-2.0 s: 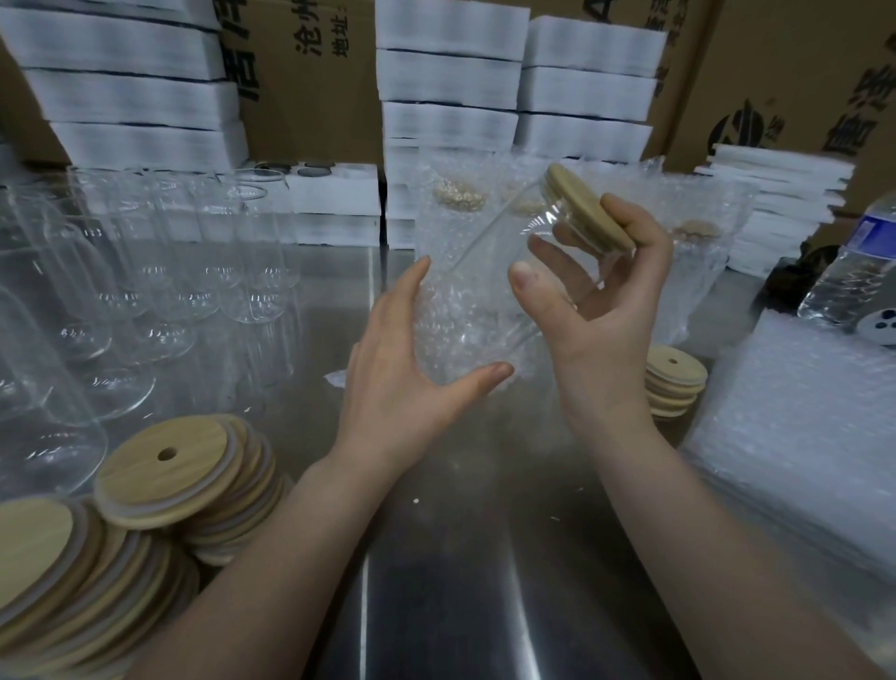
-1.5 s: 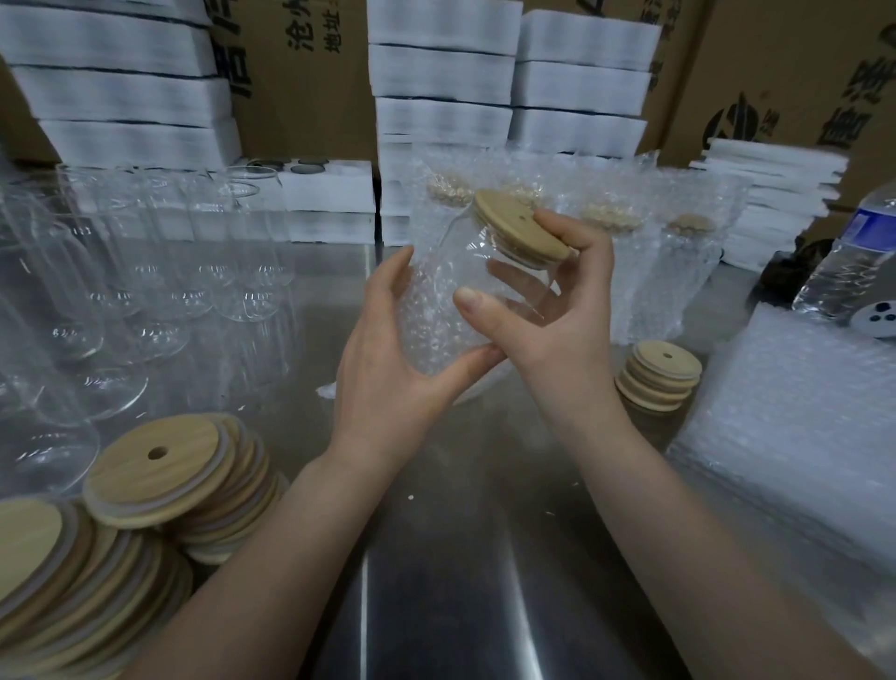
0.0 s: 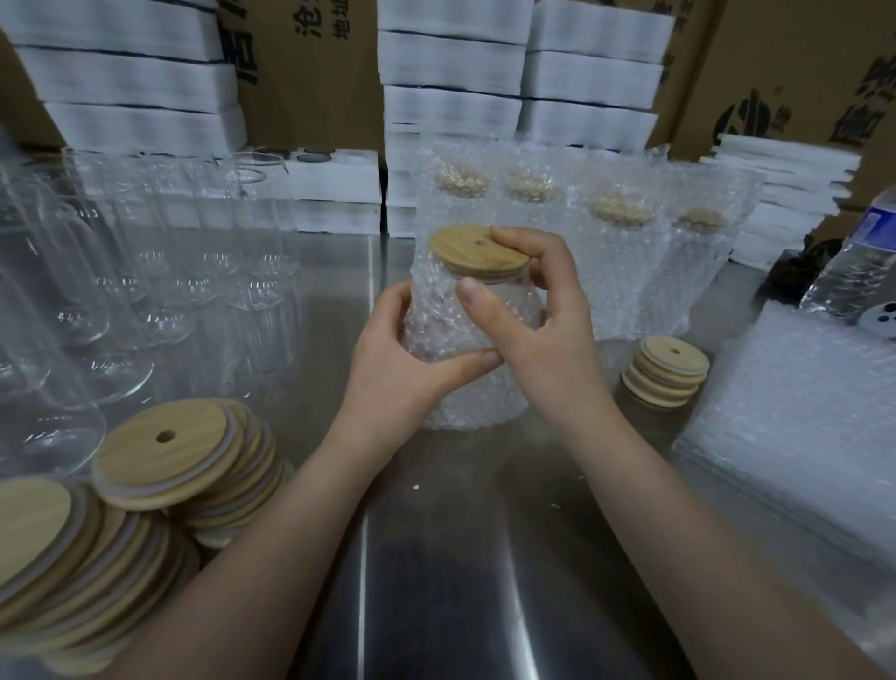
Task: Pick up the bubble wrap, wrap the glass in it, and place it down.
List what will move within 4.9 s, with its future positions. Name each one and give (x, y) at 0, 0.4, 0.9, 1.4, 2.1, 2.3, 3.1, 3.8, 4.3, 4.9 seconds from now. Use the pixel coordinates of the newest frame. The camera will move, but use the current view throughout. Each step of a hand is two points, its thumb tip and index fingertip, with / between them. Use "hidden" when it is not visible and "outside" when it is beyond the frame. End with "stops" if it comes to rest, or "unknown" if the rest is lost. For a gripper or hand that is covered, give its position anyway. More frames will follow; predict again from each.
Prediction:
clear glass with wooden lid: (473, 322) (468, 325) (475, 335) (475, 335) (472, 336) (473, 339) (473, 345) (464, 346) (468, 341) (467, 337)
bubble wrap pouch: (462, 341) (465, 333) (473, 338) (475, 335) (473, 331) (478, 328) (472, 342) stops
left hand: (505, 356)/(450, 286) (494, 354)/(429, 285) (494, 386)/(443, 279) (493, 394)/(461, 304) (496, 385)/(455, 294) (495, 390)/(454, 297) (434, 263)/(432, 247) (396, 274)/(381, 242) (411, 279)/(425, 260) (423, 282)/(429, 248)
right hand: (460, 285)/(490, 235) (524, 291)/(509, 202) (545, 270)/(561, 224) (563, 285)/(550, 213) (544, 265)/(530, 243) (587, 230)/(584, 205) (513, 252)/(520, 247) (528, 249)/(553, 282) (534, 257)/(545, 280) (534, 271)/(526, 263)

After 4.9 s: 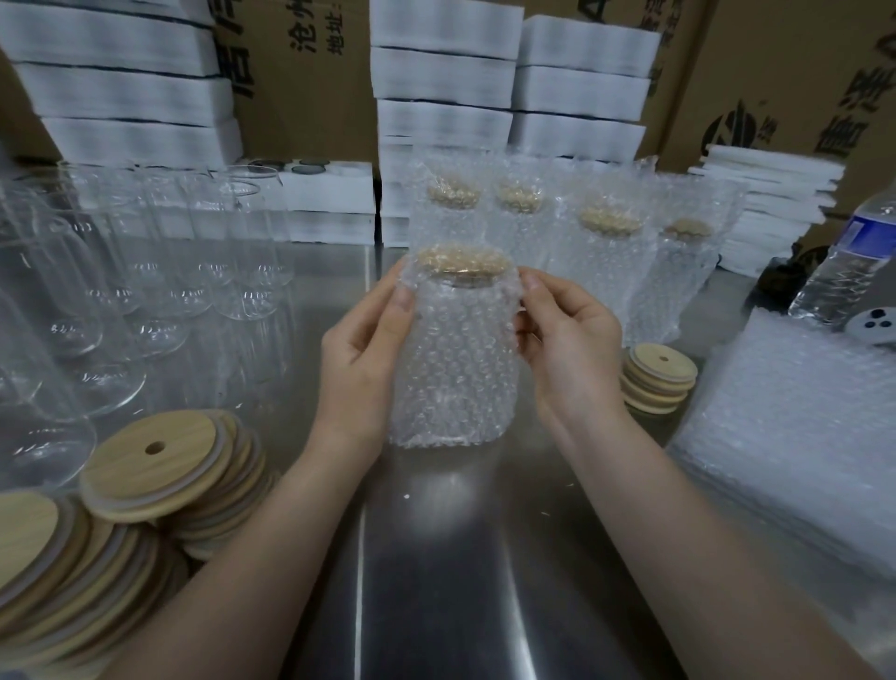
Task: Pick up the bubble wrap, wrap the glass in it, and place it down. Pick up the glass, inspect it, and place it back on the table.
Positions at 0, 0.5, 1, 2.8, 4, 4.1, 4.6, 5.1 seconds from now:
clear glass with wooden lid: (456, 346) (459, 324) (500, 305) (528, 268) stops
bubble wrap pouch: (455, 349) (459, 324) (497, 309) (528, 271) stops
clear drinking glass: (258, 224) (258, 224) (258, 224) (230, 231) (299, 220) (362, 231) (457, 356) (449, 363)
left hand: (411, 293)/(418, 260) (460, 341)/(393, 245) (479, 371)/(445, 267) unknown
right hand: (522, 281)/(514, 274) (411, 315)/(475, 264) (462, 269)/(528, 250) (232, 257)/(244, 174) (371, 179)/(395, 177) (447, 178)/(452, 179) (511, 274)/(500, 270) (491, 290)/(483, 261)

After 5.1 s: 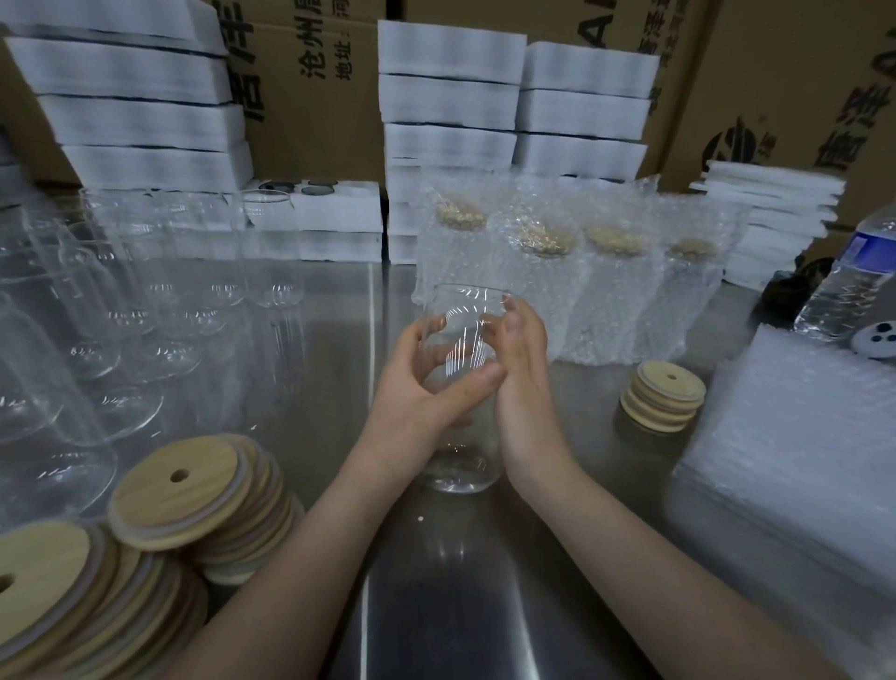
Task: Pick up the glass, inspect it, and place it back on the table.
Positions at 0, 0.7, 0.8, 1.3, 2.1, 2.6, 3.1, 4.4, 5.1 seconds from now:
clear drinking glass: (463, 388) (454, 361) (465, 357) (454, 366) (449, 371) (465, 371) (463, 373) (457, 373) (469, 369)
left hand: (501, 377)/(457, 318) (437, 313)/(411, 281) (430, 315)/(407, 278) (489, 337)/(418, 277) (400, 314)/(409, 289) (495, 341)/(432, 286) (416, 315)/(448, 307) (388, 305)/(431, 290) (516, 351)/(425, 276)
right hand: (502, 315)/(493, 285) (491, 305)/(468, 304) (488, 302)/(483, 298) (495, 322)/(481, 302) (490, 308)/(462, 301) (489, 310)/(476, 304) (508, 319)/(474, 314) (506, 298)/(457, 300) (530, 298)/(483, 310)

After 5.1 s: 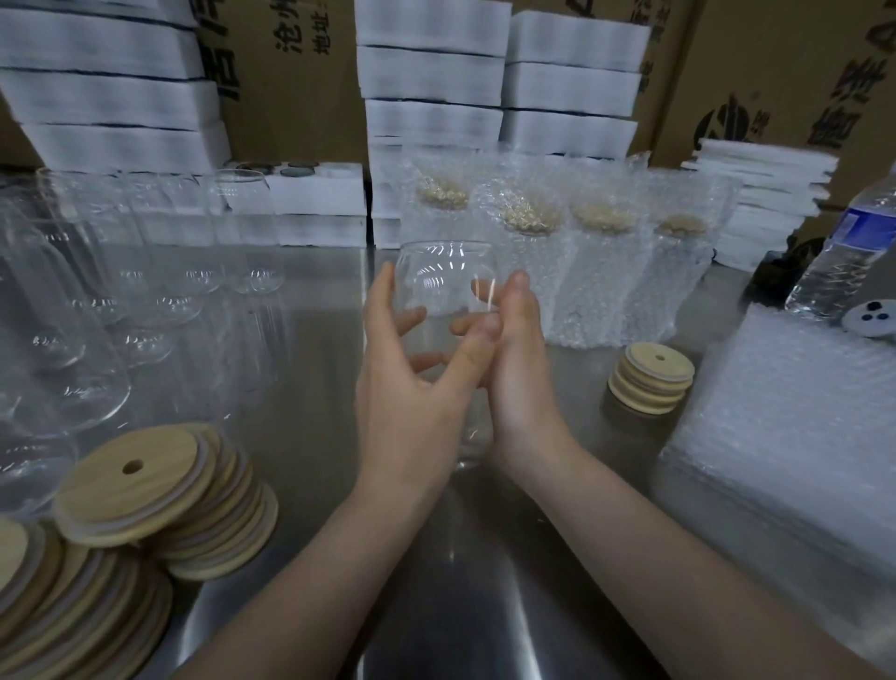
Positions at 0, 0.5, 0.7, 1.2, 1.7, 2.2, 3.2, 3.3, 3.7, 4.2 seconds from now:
clear drinking glass: (447, 351) (448, 351) (446, 360) (442, 333) (446, 347) (440, 337) (433, 335) (436, 340) (449, 323) (359, 318)
left hand: (491, 329)/(399, 254) (401, 288)/(439, 288) (419, 287)/(442, 289) (497, 371)/(426, 266) (490, 397)/(456, 286) (501, 384)/(448, 276) (484, 380)/(422, 268) (487, 388)/(436, 275) (496, 367)/(426, 261) (296, 282)/(352, 296)
right hand: (509, 275)/(463, 289) (494, 273)/(444, 293) (488, 271)/(442, 284) (462, 292)/(464, 269) (477, 286)/(494, 294) (505, 275)/(496, 272) (469, 317)/(488, 275) (480, 301)/(501, 279) (526, 270)/(506, 285) (388, 398)/(405, 299)

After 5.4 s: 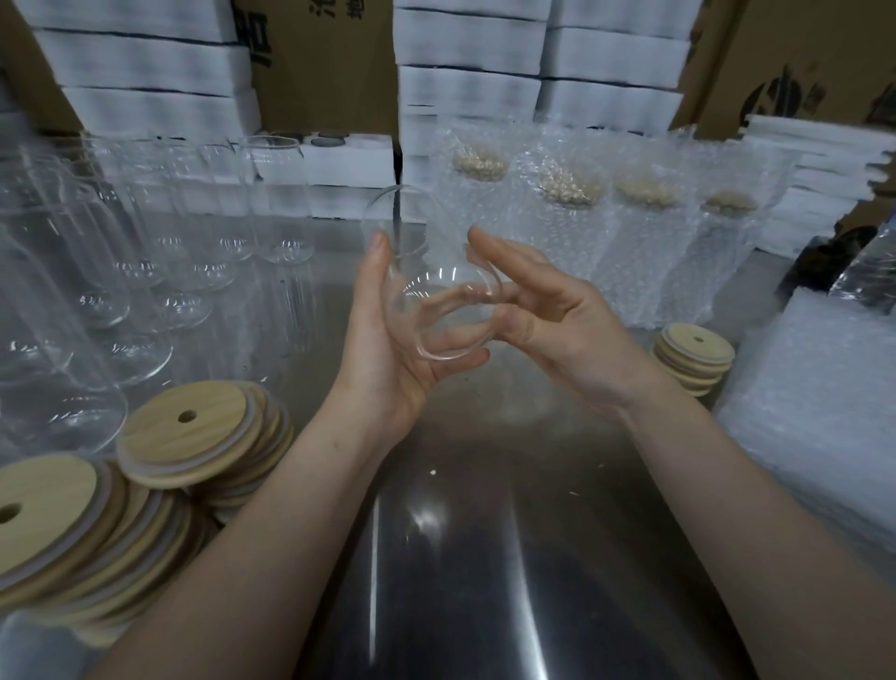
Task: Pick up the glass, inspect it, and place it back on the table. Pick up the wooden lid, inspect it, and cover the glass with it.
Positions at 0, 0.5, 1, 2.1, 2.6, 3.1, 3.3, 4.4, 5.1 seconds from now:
clear drinking glass: (431, 275) (435, 284) (459, 283) (460, 302) (472, 301) (454, 280) (416, 265) (373, 278) (373, 278)
round wooden lid with hole: (697, 344) (697, 344) (697, 344) (697, 344) (697, 344) (697, 344) (697, 344) (575, 308) (513, 315)
left hand: (379, 232)/(458, 260) (375, 243)/(463, 281) (413, 252)/(502, 290) (410, 264)/(508, 285) (495, 277)/(511, 278) (449, 259)/(448, 277) (459, 276)/(350, 241) (419, 323)/(295, 238) (524, 344)/(494, 260)
right hand: (482, 312)/(474, 231) (448, 352)/(463, 235) (423, 346)/(497, 253) (432, 339)/(478, 251) (548, 256)/(528, 270) (578, 287)/(553, 258) (626, 290)/(629, 263) (560, 276)/(550, 258) (508, 284)/(468, 282)

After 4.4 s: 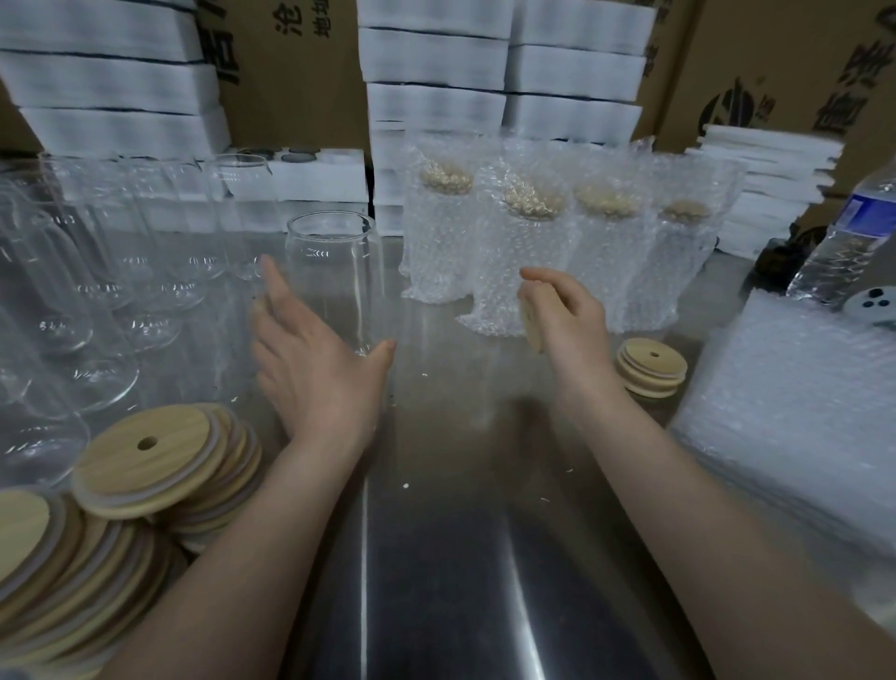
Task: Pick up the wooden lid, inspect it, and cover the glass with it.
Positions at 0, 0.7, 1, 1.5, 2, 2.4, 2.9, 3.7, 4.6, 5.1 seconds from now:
round wooden lid with hole: (533, 320) (470, 330) (471, 329) (472, 322) (469, 316) (453, 302) (477, 315) (436, 302) (478, 312) (480, 316)
left hand: (390, 337)/(261, 257) (492, 354)/(460, 273) (476, 341)/(466, 273) (466, 333)/(475, 299) (468, 320)/(467, 306) (440, 304)/(460, 265) (439, 309)/(478, 294) (407, 294)/(449, 291) (390, 295)/(314, 226) (394, 322)/(290, 284)
right hand: (526, 286)/(516, 269) (475, 296)/(436, 295) (471, 294)/(428, 293) (477, 290)/(442, 306) (478, 285)/(444, 297) (447, 291)/(446, 285) (455, 290)/(487, 281) (442, 328)/(452, 261) (513, 282)/(491, 294) (510, 298)/(454, 300)

